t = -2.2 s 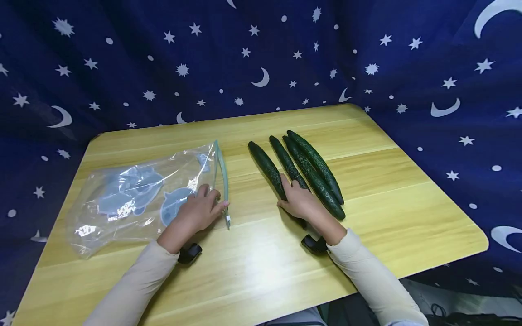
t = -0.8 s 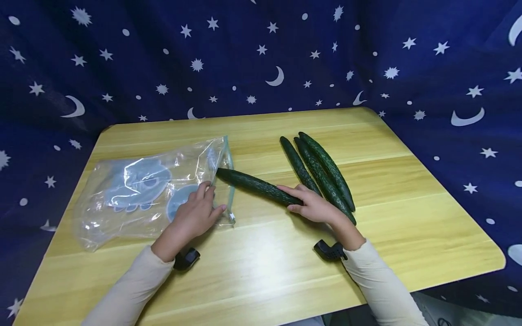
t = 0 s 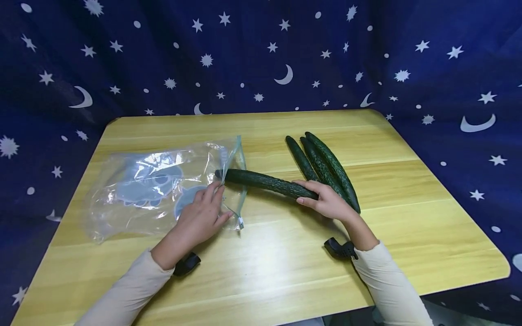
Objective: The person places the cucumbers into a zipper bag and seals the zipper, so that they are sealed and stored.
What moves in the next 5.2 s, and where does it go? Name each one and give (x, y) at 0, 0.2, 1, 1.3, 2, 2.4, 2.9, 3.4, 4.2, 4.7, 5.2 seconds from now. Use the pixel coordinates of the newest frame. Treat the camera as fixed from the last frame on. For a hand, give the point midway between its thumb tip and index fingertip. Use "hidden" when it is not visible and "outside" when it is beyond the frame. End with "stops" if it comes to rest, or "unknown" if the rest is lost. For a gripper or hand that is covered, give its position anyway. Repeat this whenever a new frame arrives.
dark green cucumber: (268, 182) (257, 181) (218, 173) (212, 171) (185, 161) (177, 156) (181, 169) (180, 164) stops
left hand: (231, 199) (236, 203) (240, 205) (240, 205) (241, 204) (241, 204) (242, 208) (240, 207) (234, 215) (233, 212) (233, 210)
right hand: (301, 191) (290, 188) (249, 176) (244, 177) (221, 164) (214, 158) (215, 171) (212, 163) (257, 167) (301, 175) (317, 181)

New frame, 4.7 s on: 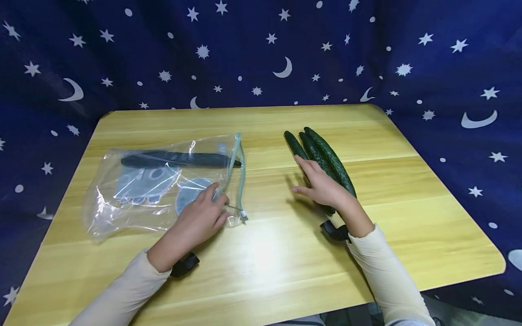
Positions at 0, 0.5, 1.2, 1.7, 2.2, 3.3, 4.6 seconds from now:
dark green cucumber: (301, 158) (305, 165) (303, 154) (290, 160) (250, 175) (162, 178) (167, 175)
right hand: (301, 172) (317, 177) (321, 168) (320, 171) (281, 177) (201, 176) (330, 178)

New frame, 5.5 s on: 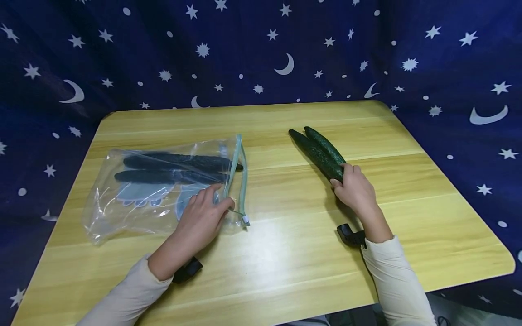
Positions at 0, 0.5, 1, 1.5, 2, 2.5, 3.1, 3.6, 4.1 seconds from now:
dark green cucumber: (320, 160) (291, 170) (289, 175) (272, 185) (180, 185) (165, 188) (169, 189) stops
dark green cucumber: (334, 154) (334, 154) (334, 154) (334, 154) (334, 154) (334, 154) (334, 154) (334, 154) (344, 168)
right hand: (345, 172) (324, 180) (324, 186) (305, 190) (227, 183) (205, 181) (219, 186) (290, 169) (348, 172)

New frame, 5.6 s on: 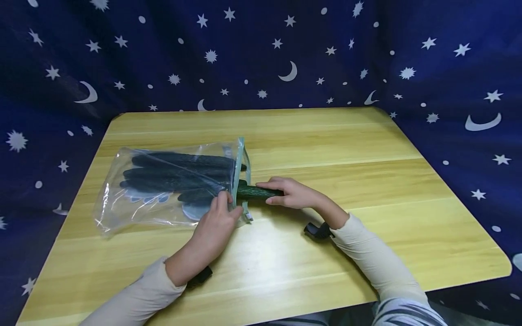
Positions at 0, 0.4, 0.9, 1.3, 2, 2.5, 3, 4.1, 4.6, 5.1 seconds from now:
dark green cucumber: (231, 193) (199, 196) (186, 197) (179, 196) (169, 191) (170, 199) (166, 199) stops
left hand: (237, 214) (240, 213) (239, 215) (239, 214) (238, 214) (239, 215) (244, 219) (250, 220) (244, 247) (244, 238)
right hand: (267, 194) (238, 194) (223, 196) (217, 195) (209, 189) (217, 202) (238, 214) (254, 236) (248, 229) (247, 229)

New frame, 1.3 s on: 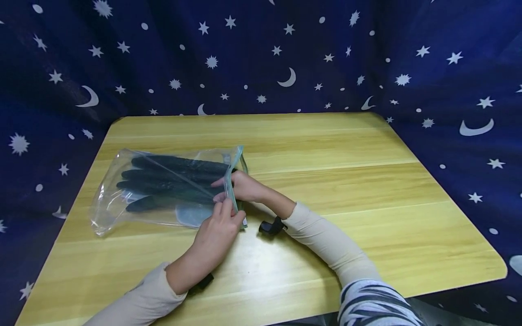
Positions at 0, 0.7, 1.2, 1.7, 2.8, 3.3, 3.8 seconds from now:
dark green cucumber: (180, 199) (170, 194) (171, 202) (167, 202) stops
left hand: (239, 217) (239, 217) (239, 218) (244, 222) (250, 224) (244, 251) (244, 241)
right hand: (217, 198) (209, 192) (217, 206) (238, 218) (254, 239) (248, 233) (247, 232)

